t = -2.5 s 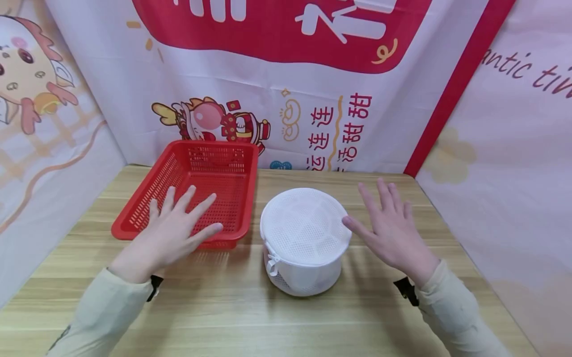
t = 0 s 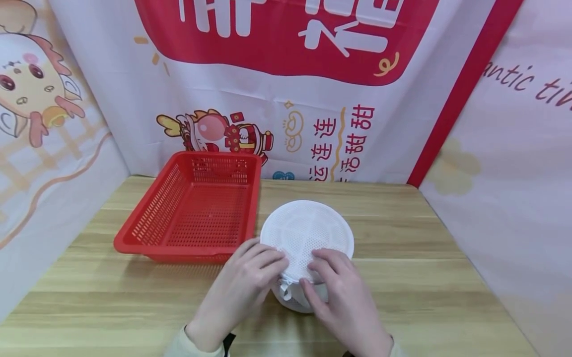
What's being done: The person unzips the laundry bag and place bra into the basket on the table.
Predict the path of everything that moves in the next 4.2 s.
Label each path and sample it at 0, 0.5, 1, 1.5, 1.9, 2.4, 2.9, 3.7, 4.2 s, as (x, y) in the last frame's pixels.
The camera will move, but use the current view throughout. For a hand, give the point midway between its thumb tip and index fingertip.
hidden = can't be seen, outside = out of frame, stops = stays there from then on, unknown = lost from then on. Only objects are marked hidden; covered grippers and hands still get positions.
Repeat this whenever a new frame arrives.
right hand: (301, 274) (292, 280) (292, 279) (285, 287) (288, 285) (293, 283) (283, 289) (296, 282) (298, 285)

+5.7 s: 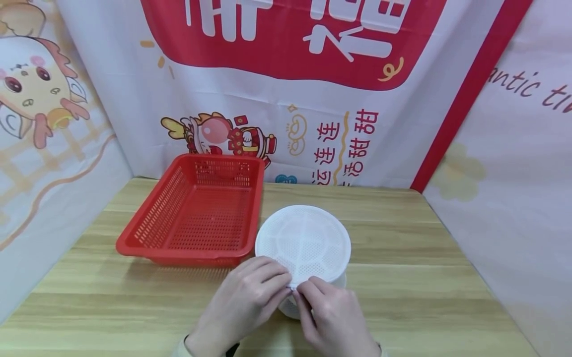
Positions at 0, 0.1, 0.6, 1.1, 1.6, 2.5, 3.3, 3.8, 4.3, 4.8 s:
left hand: (286, 284) (286, 285) (281, 287) (281, 288) (287, 286) (291, 291) (291, 298) (289, 293) stops
right hand: (292, 297) (292, 297) (291, 300) (294, 302) (294, 298) (299, 303) (304, 310) (299, 303) stops

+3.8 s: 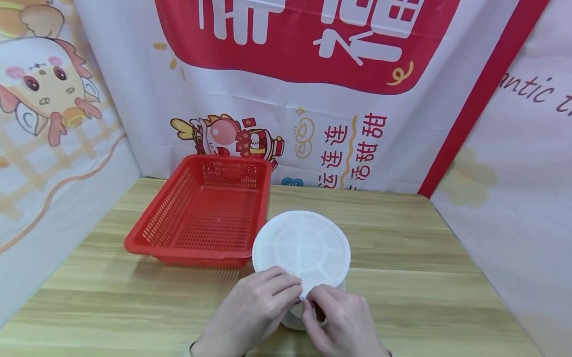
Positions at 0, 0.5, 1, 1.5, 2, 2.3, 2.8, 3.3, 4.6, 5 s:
right hand: (306, 305) (309, 312) (306, 309) (310, 316) (306, 310) (309, 315) (307, 314) (310, 312) (306, 313) (314, 314)

